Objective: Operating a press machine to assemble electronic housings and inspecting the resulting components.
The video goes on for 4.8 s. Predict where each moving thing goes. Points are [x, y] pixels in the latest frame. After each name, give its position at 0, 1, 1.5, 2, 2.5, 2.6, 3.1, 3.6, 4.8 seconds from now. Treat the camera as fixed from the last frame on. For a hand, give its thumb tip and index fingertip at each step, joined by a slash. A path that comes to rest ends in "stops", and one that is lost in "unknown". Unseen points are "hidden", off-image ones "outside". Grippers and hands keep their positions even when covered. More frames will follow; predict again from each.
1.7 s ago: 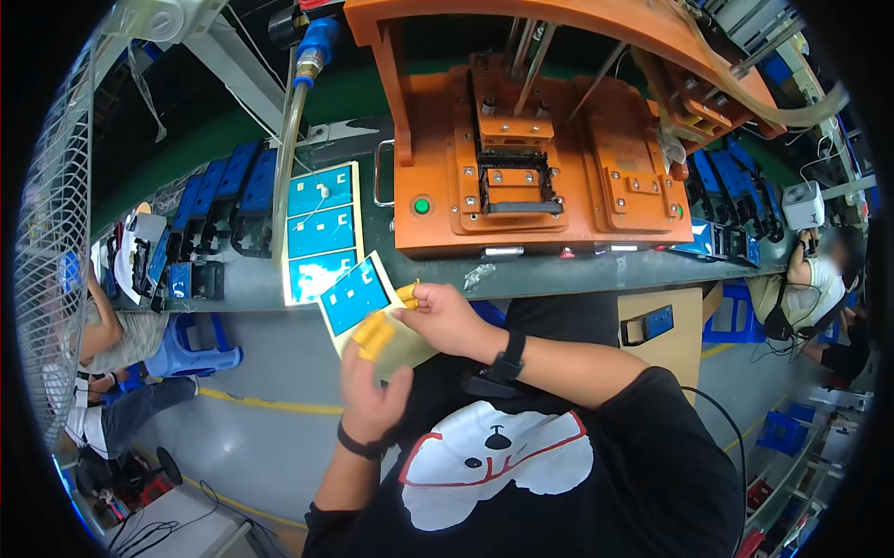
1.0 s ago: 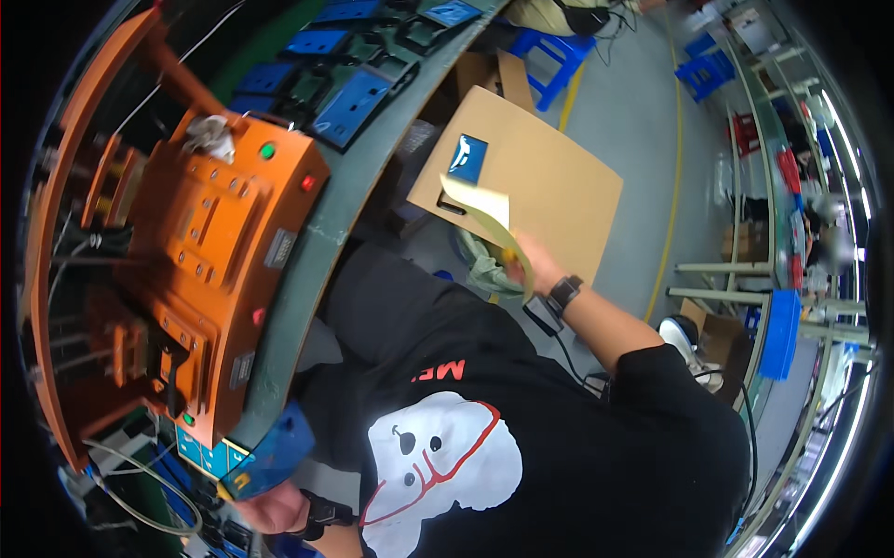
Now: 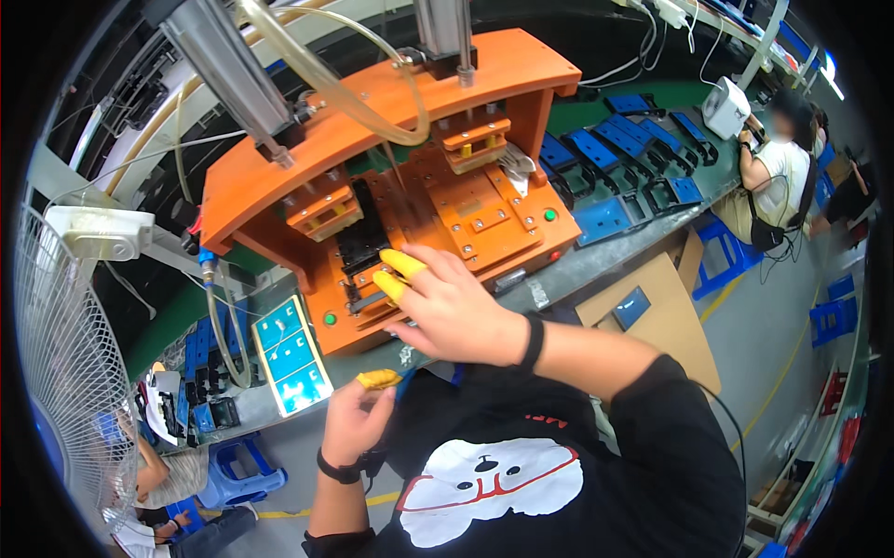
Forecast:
blue protective film: [405, 381] [362, 223] [341, 232] [366, 228] [366, 228] [366, 228] [366, 228] [366, 228] hidden
black plastic housing: [363, 244] [685, 356] [648, 367] [634, 346] [636, 333] stops
black plastic housing: hidden hidden hidden hidden hidden hidden hidden [553, 135] [340, 253]
left hand: [384, 389]/[381, 376] [325, 210]/[323, 198] [307, 211]/[299, 199] [299, 295]/[292, 278] [301, 322]/[294, 294] [300, 324]/[290, 296] [312, 312]/[299, 294] [320, 330]/[313, 291] [326, 388]/[321, 387]
right hand: [398, 317]/[389, 286] [688, 386]/[681, 379] [644, 395]/[649, 408] [616, 370]/[622, 374] [652, 334]/[657, 339] [659, 277]/[661, 273] [517, 102]/[514, 100] [586, 139]/[577, 134] [387, 291]/[358, 270]

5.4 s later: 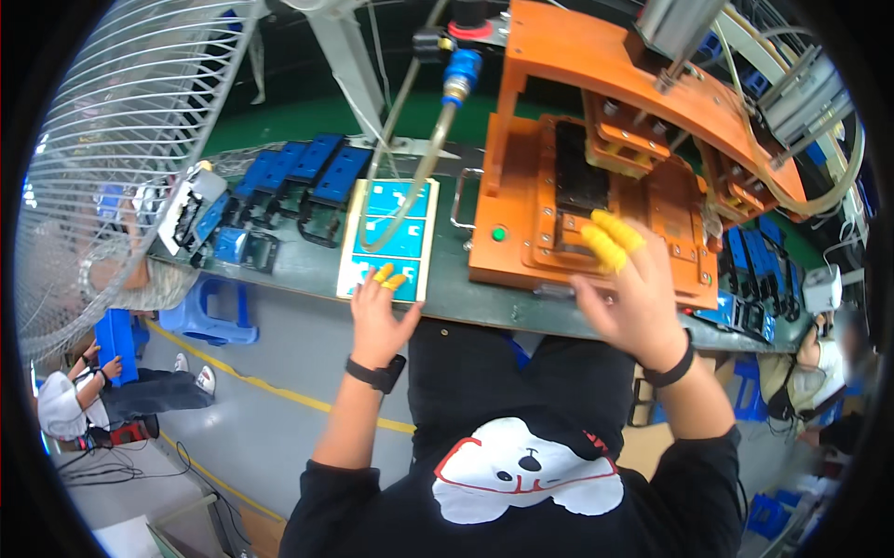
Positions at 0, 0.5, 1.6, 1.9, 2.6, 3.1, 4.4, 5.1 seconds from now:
blue protective film: [383, 278] [396, 284] [380, 319] [443, 360] [519, 314] [551, 308] [562, 168] [551, 161]
black plastic housing: [580, 181] [580, 181] [580, 181] [580, 181] [580, 181] [591, 221] [692, 464] [652, 462]
left hand: [415, 305]/[402, 281] [426, 309]/[411, 289] [366, 353]/[363, 337] [397, 351]/[396, 334] [473, 320]/[478, 305] [512, 297]/[515, 278] [542, 132]/[543, 106] [530, 115]/[528, 102]
right hand: [584, 281]/[594, 234] [455, 328]/[451, 309] [477, 297]/[502, 246] [476, 299]/[488, 258] [611, 307]/[627, 282] [588, 276]/[598, 248] [669, 490]/[670, 479] [628, 476]/[626, 479]

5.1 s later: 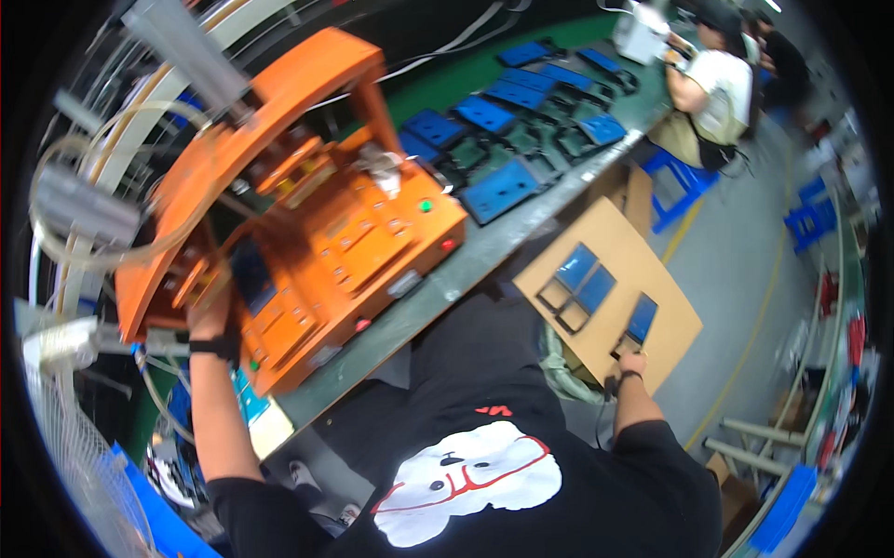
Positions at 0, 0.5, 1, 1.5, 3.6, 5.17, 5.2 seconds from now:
black plastic housing: [637, 325] [611, 315] [603, 316] stops
black plastic housing: [496, 121] [496, 121] [496, 121] [485, 125] [322, 404] stops
blue protective film: hidden [488, 113] [488, 113] [471, 112] [311, 399] [328, 393] [327, 393]
left hand: [213, 267]/[205, 261] [246, 282]/[232, 259] [243, 335]/[227, 316] [259, 404]/[255, 394] [290, 453]/[315, 367] [304, 438]/[327, 375] [305, 439]/[327, 375]
right hand: [630, 353]/[634, 355] [600, 341]/[606, 345] [558, 185]/[576, 162] [482, 163]/[492, 126] [346, 434]/[326, 402] [331, 402]/[337, 395] [330, 400]/[335, 393]

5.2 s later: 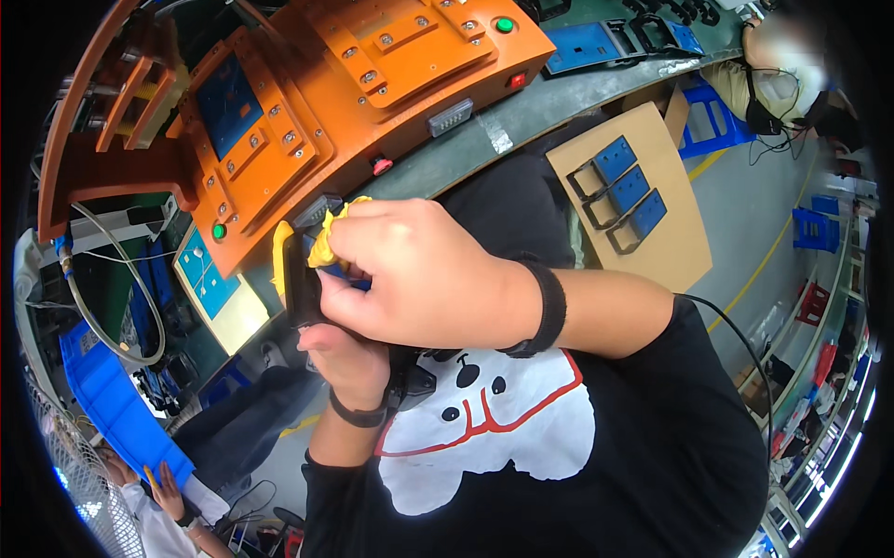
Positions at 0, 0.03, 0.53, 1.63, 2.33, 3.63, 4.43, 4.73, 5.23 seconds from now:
black plastic housing: [314, 286] [314, 286] [291, 336] [297, 309] [380, 300] [407, 279] [389, 286] [380, 290] [408, 305]
blue protective film: [339, 272] [339, 272] [382, 238] [629, 246] hidden hidden hidden hidden hidden
left hand: [291, 351]/[324, 240] [292, 353]/[324, 240] [214, 428]/[212, 297] [183, 336]/[226, 232] [230, 282]/[325, 189] [345, 247]/[327, 207] [322, 257]/[295, 236] [316, 267]/[285, 239] [303, 290]/[279, 252]
right hand: [333, 284]/[344, 271] [332, 281]/[341, 268] [425, 182]/[419, 161] [646, 252]/[646, 249] [576, 209]/[565, 197] [403, 326]/[369, 277] [393, 368]/[356, 294] [392, 372]/[342, 274] [464, 379]/[385, 333]

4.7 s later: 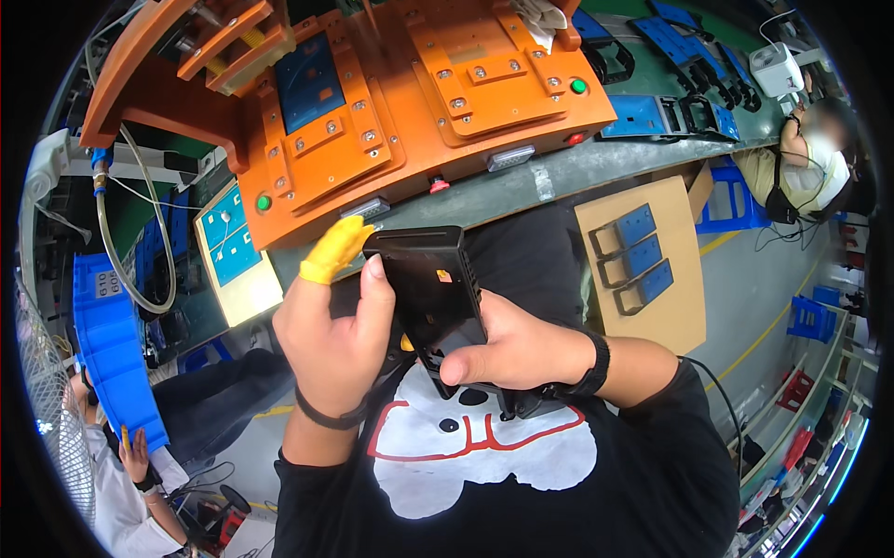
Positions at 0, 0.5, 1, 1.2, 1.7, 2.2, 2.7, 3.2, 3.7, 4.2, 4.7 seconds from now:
black plastic housing: [430, 300] [455, 319] [447, 324] [444, 324] [441, 314] [440, 315] [432, 317] [445, 297] [439, 303] [441, 294] [419, 270]
left hand: [369, 264]/[348, 229] [352, 282]/[340, 240] [389, 299]/[381, 286] [384, 297]/[381, 286] [393, 289]/[387, 276] [389, 285]/[381, 275] [378, 290]/[369, 283] [386, 278]/[375, 264] [386, 273]/[384, 262] [394, 260]/[392, 245] [392, 237]/[381, 227]
right hand: [432, 377]/[391, 276] [499, 394]/[421, 341] [455, 443]/[399, 310] [440, 460]/[397, 310] [425, 450]/[408, 302] [433, 427]/[409, 302] [440, 426]/[399, 301] [446, 409]/[406, 292] [425, 431]/[402, 282] [418, 404]/[421, 270] [398, 348]/[387, 266]

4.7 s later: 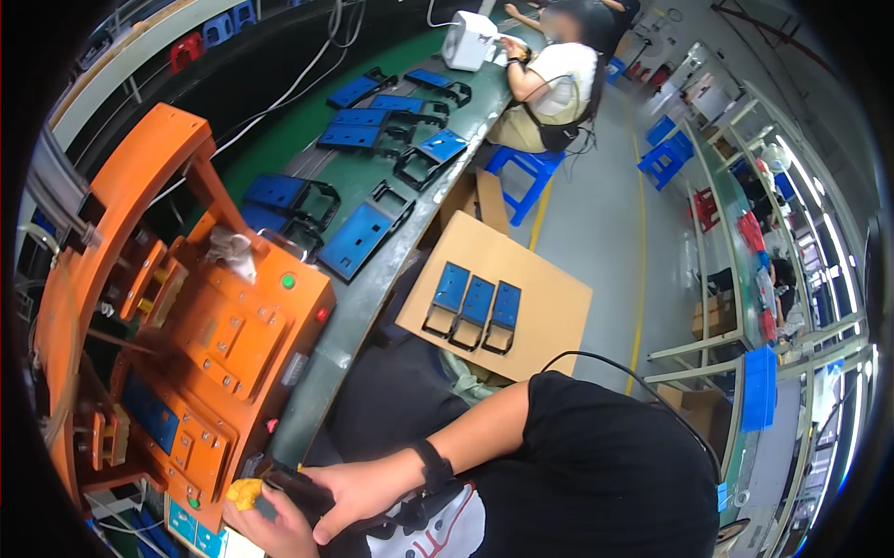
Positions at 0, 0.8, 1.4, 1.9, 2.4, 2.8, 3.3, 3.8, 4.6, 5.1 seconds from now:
black plastic housing: [300, 491] [316, 495] [315, 504] [316, 500] [315, 502] [314, 506] [303, 501] stops
left hand: [269, 484]/[259, 483] [281, 496]/[270, 494] [277, 506]/[266, 504] [284, 497]/[270, 498] [279, 498]/[271, 498] [274, 503]/[261, 503] [261, 499]/[251, 495] [273, 504]/[265, 502] [278, 513]/[268, 509] [317, 533]/[304, 526]
right hand: [324, 545]/[287, 497] [346, 543]/[299, 502] [353, 552]/[301, 512] [358, 556]/[299, 508] outside/[298, 502] outside/[311, 515] [323, 553]/[293, 513] [313, 545]/[300, 527] [323, 544]/[311, 527] [333, 550]/[307, 525]

